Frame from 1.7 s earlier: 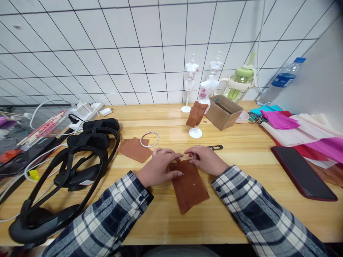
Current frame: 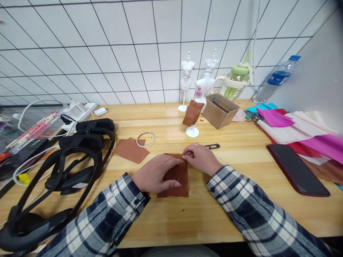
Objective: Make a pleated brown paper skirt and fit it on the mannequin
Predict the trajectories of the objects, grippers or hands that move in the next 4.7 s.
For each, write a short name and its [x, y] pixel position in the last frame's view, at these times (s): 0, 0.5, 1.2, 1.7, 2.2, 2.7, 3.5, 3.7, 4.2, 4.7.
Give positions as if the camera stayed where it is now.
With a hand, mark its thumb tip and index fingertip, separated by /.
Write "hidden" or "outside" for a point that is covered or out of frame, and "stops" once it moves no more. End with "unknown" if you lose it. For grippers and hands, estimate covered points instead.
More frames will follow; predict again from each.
brown paper sheet with a small white speck: [176, 176] [177, 175] [175, 176] [178, 178] [170, 178] [161, 177] [181, 149] [183, 134] [160, 157] [159, 153]
left hand: [182, 187]/[185, 163] [181, 187]/[184, 164] [180, 183]/[180, 166] [175, 182]/[178, 158] [166, 179]/[171, 152] [168, 163]/[166, 145] [144, 147]/[143, 139] [140, 144]/[142, 138] [155, 154]/[153, 143] [165, 161]/[162, 142]
right hand: [185, 157]/[185, 156] [187, 157]/[184, 157] [187, 159]/[183, 160] [187, 159]/[182, 159] [186, 155]/[184, 155] [179, 162]/[178, 163] [199, 143]/[197, 143] [202, 142]/[199, 143] [177, 165]/[173, 163] [168, 170]/[165, 162]

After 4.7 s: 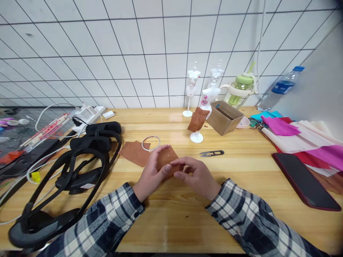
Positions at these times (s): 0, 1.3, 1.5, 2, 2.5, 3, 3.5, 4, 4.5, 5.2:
brown paper sheet with a small white speck: [167, 158] [158, 158] stops
left hand: [170, 165]/[167, 147] [206, 181]/[207, 164] [204, 181]/[204, 163] [195, 160]/[188, 142] [190, 156]/[187, 141] [187, 155]/[185, 141] [187, 157]/[185, 148] [183, 153]/[182, 146] [190, 161]/[191, 155] [191, 164]/[192, 152]
right hand: [173, 174]/[170, 166] [212, 153]/[212, 156] [210, 152]/[210, 155] [197, 156]/[194, 156] [194, 155]/[194, 156] [194, 156]/[194, 156] [191, 158]/[188, 156] [193, 150]/[189, 150] [194, 151]/[192, 152] [199, 151]/[193, 150]

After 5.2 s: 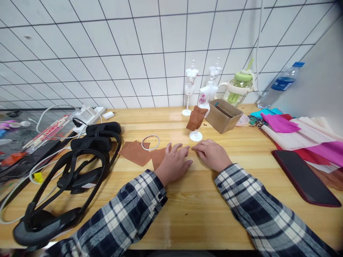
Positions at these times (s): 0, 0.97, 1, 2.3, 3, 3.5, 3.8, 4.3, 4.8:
brown paper sheet with a small white speck: [158, 158] [180, 148] [180, 148] [178, 153] [177, 152] [177, 153] [178, 153] [179, 156] [178, 177]
left hand: [191, 162]/[191, 150] [172, 167]/[176, 152] [171, 165]/[176, 152] [173, 163]/[173, 151] [170, 161]/[173, 149] [169, 162]/[170, 148] [170, 163]/[175, 155] [172, 160]/[172, 145] [179, 159]/[179, 150]
right hand: [199, 150]/[193, 149] [185, 163]/[186, 163] [186, 162]/[186, 163] [188, 162]/[189, 164] [186, 159]/[190, 160] [191, 160]/[189, 159] [187, 164]/[186, 164] [194, 158]/[195, 160] [189, 163]/[188, 165]

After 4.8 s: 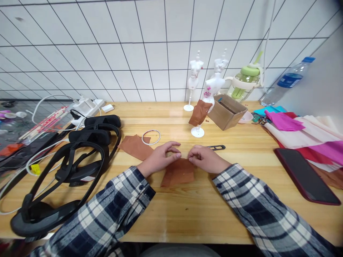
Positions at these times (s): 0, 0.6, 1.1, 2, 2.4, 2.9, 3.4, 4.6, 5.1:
left hand: [180, 155]/[180, 145] [175, 156]/[179, 144] [171, 155]/[178, 147] [168, 161]/[174, 166] [168, 156]/[170, 156] [180, 160]/[183, 145] [178, 160]/[183, 146] [178, 156]/[173, 136] [180, 158]/[175, 137]
right hand: [190, 159]/[189, 160] [187, 157]/[183, 150] [190, 156]/[186, 155] [196, 159]/[189, 162] [191, 158]/[186, 150] [185, 158]/[182, 159] [189, 152]/[187, 148] [181, 158]/[182, 160] [183, 158]/[181, 160]

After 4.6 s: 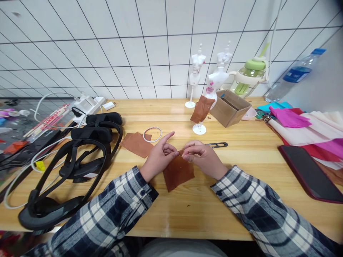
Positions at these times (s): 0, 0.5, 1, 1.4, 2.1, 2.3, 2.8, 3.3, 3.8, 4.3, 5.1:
brown paper sheet with a small white speck: [178, 172] [180, 174] [178, 175] [176, 169] [179, 169] [182, 169] [180, 168] [182, 170] [183, 171] [182, 172] [181, 146]
left hand: [179, 153]/[174, 133] [181, 155]/[176, 134] [180, 155]/[176, 135] [176, 149]/[169, 129] [178, 156]/[180, 141] [174, 154]/[179, 145] [173, 153]/[178, 150] [176, 156]/[181, 157] [176, 160]/[181, 160] [177, 153]/[178, 148] [180, 159]/[179, 145]
right hand: [183, 155]/[183, 157] [185, 155]/[183, 157] [183, 156]/[180, 157] [188, 152]/[180, 149] [188, 153]/[186, 154] [189, 150]/[188, 152] [191, 151]/[187, 146] [197, 155]/[187, 153] [200, 155]/[191, 156] [192, 157]/[190, 158] [192, 150]/[190, 150]

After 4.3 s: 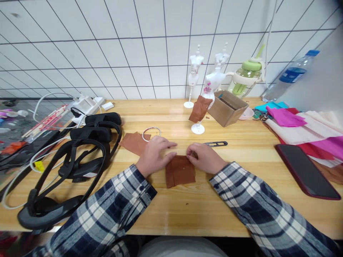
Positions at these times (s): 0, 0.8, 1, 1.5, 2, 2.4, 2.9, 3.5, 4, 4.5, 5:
brown paper sheet with a small white speck: [180, 171] [180, 146] [180, 146] [180, 146] [179, 146] [179, 146] [180, 145] [178, 143] [178, 145] [179, 158] [181, 165]
left hand: [175, 153]/[176, 147] [178, 158]/[177, 145] [178, 158]/[178, 152] [174, 155]/[174, 155] [173, 154]/[172, 155] [172, 153]/[168, 154] [171, 153]/[177, 154] [174, 150]/[174, 151] [174, 150]/[174, 151] [177, 152]/[177, 150] [182, 156]/[181, 158]
right hand: [190, 156]/[189, 157] [191, 149]/[189, 150] [191, 151]/[189, 153] [190, 154]/[188, 155] [190, 153]/[189, 155] [190, 151]/[189, 151] [189, 151]/[191, 151] [187, 151]/[186, 150] [187, 151]/[184, 147] [187, 156]/[184, 142] [185, 159]/[185, 156]

